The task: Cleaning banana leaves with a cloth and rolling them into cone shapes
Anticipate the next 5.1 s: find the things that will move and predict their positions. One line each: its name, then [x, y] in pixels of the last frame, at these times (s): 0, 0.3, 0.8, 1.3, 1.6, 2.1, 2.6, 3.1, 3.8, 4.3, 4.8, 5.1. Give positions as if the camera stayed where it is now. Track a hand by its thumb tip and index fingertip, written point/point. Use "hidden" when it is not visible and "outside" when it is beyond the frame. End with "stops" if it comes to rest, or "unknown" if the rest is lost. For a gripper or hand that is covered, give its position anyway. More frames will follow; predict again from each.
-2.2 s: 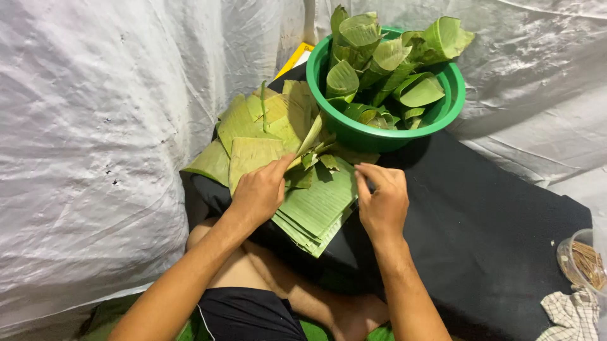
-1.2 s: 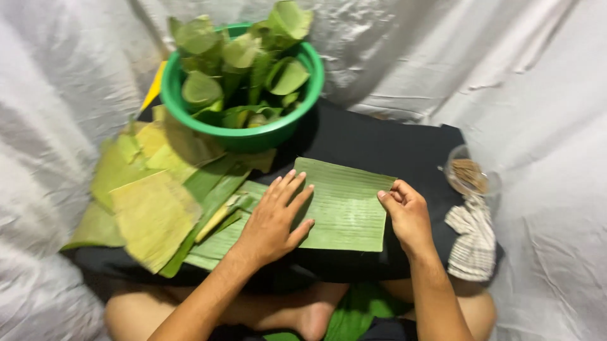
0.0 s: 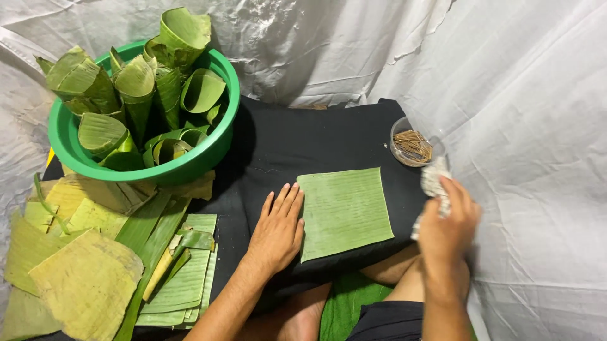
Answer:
white checkered cloth: [434, 185] [307, 183] [359, 170] [377, 163] [294, 199] [321, 194] [378, 186] [302, 205] [375, 194] [356, 194] [329, 213] [374, 204]
right hand: [435, 203]/[436, 180] [319, 207]/[304, 190] [371, 198]/[358, 176] [385, 183]/[376, 164] [306, 225]/[289, 200] [339, 222]/[326, 201] [387, 212]/[378, 190] [318, 230]/[306, 207] [383, 230]/[375, 201] [369, 217]/[356, 193] [344, 250]/[333, 221] [383, 242]/[377, 213]

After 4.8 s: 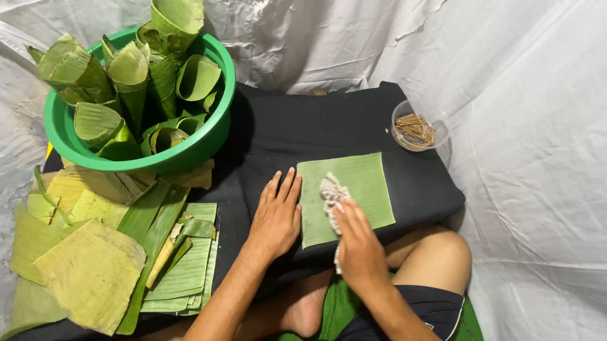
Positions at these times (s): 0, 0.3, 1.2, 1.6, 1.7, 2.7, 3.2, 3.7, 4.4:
white checkered cloth: [333, 197] [379, 189] [320, 191] [378, 177] [384, 175] [352, 155] [376, 150] [304, 186] [383, 171]
right hand: [347, 236]/[336, 207] [386, 228]/[380, 199] [335, 225]/[320, 202] [386, 213]/[374, 188] [394, 207]/[382, 184] [365, 185]/[351, 162] [388, 178]/[376, 155] [319, 218]/[302, 195] [394, 200]/[383, 179]

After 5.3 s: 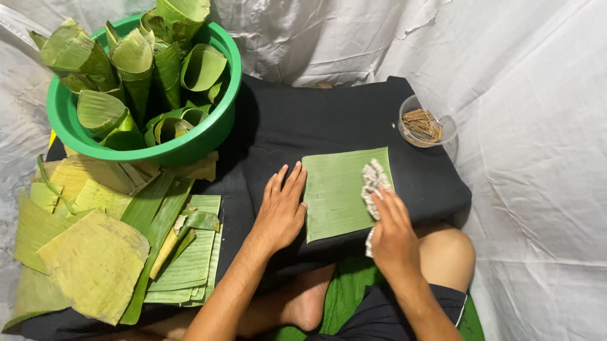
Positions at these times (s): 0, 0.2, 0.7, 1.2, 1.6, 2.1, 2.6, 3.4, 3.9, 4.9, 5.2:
square green banana leaf: [347, 194] [347, 194] [347, 194] [347, 194] [347, 194] [347, 194] [356, 192] [340, 122] [322, 180] [312, 184] [312, 184]
white checkered cloth: [375, 186] [392, 185] [313, 212] [389, 201] [415, 205] [467, 179] [489, 212] [489, 212] [489, 212] [257, 153] [280, 150]
left hand: [302, 206]/[302, 171] [302, 206]/[301, 171] [305, 205]/[302, 171] [304, 204]/[303, 171] [305, 204]/[304, 170] [308, 203]/[309, 172] [316, 169]/[314, 149] [287, 143]/[290, 138] [297, 212]/[288, 214] [275, 200]/[273, 179] [275, 201]/[273, 177]
right hand: [386, 222]/[376, 196] [400, 223]/[392, 194] [325, 253]/[310, 223] [390, 239]/[381, 210] [411, 233]/[399, 204] [423, 197]/[423, 174] [391, 160]/[386, 141] [397, 129]/[383, 122] [387, 200]/[373, 188] [268, 175]/[265, 161] [298, 173]/[289, 157]

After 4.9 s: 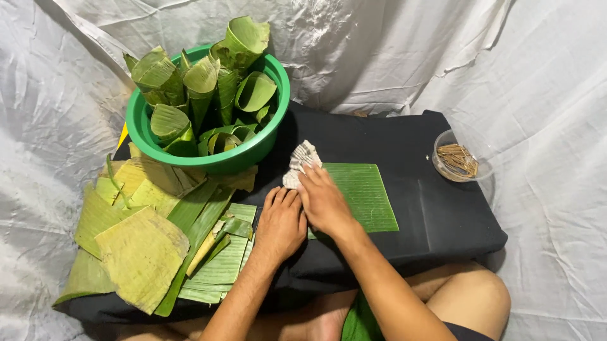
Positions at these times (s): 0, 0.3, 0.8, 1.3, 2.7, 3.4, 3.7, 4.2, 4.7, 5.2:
white checkered cloth: [302, 164] [320, 163] [370, 165] [297, 182] [302, 194] [382, 192] [365, 190] [339, 205] [388, 202] [424, 192]
right hand: [300, 188]/[299, 175] [328, 189]/[320, 174] [380, 185]/[370, 171] [316, 204]/[303, 187] [320, 228]/[307, 207] [400, 217]/[385, 201] [384, 211]/[371, 193] [355, 239]/[343, 217] [400, 234]/[387, 215] [436, 215]/[427, 197]

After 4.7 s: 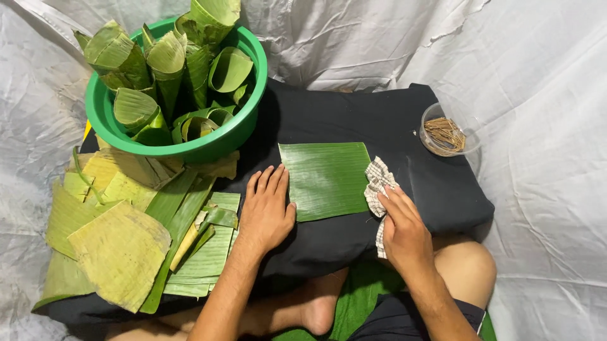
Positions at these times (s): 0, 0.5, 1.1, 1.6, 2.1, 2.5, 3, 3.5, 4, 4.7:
square green banana leaf: [329, 180] [329, 180] [337, 182] [336, 175] [341, 168] [341, 198] [333, 206] [336, 197] [333, 204] [344, 213]
white checkered cloth: [379, 186] [417, 175] [472, 201] stops
left hand: [293, 206]/[285, 174] [291, 207]/[284, 174] [286, 169]/[287, 143] [291, 151]/[291, 142] [292, 210]/[301, 205] [316, 206]/[309, 206] [324, 172]/[322, 162] [304, 175]/[303, 167] [305, 173]/[308, 160] [322, 189]/[323, 167]
right hand: [390, 214]/[376, 195] [425, 193]/[416, 175] [375, 155]/[369, 147] [363, 142]/[360, 138] [385, 194]/[381, 187] [392, 199]/[378, 195] [365, 168]/[364, 154] [347, 159]/[341, 151] [342, 163]/[333, 155] [339, 161]/[327, 162]

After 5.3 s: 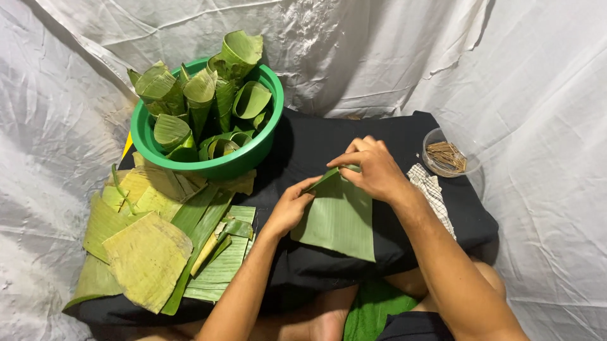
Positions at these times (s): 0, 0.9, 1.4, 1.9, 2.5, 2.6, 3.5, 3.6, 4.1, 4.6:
square green banana leaf: [338, 214] [336, 198] [345, 191] [340, 192] [338, 186] [337, 184] [356, 181] [358, 178] [354, 177] [348, 163]
left hand: [313, 197]/[325, 177] [314, 184]/[321, 169] [324, 195]/[328, 172] [309, 185]/[321, 168] [314, 182]/[316, 173] [312, 182]/[316, 173] [323, 187]/[324, 170] stops
right hand: [342, 173]/[334, 168] [340, 183]/[344, 168] [350, 174]/[351, 155] [348, 185]/[347, 175] [357, 188]/[355, 186] [358, 185]/[354, 181] [405, 159]/[387, 165] [409, 152]/[382, 162] [369, 185]/[374, 160] [344, 200]/[356, 172]

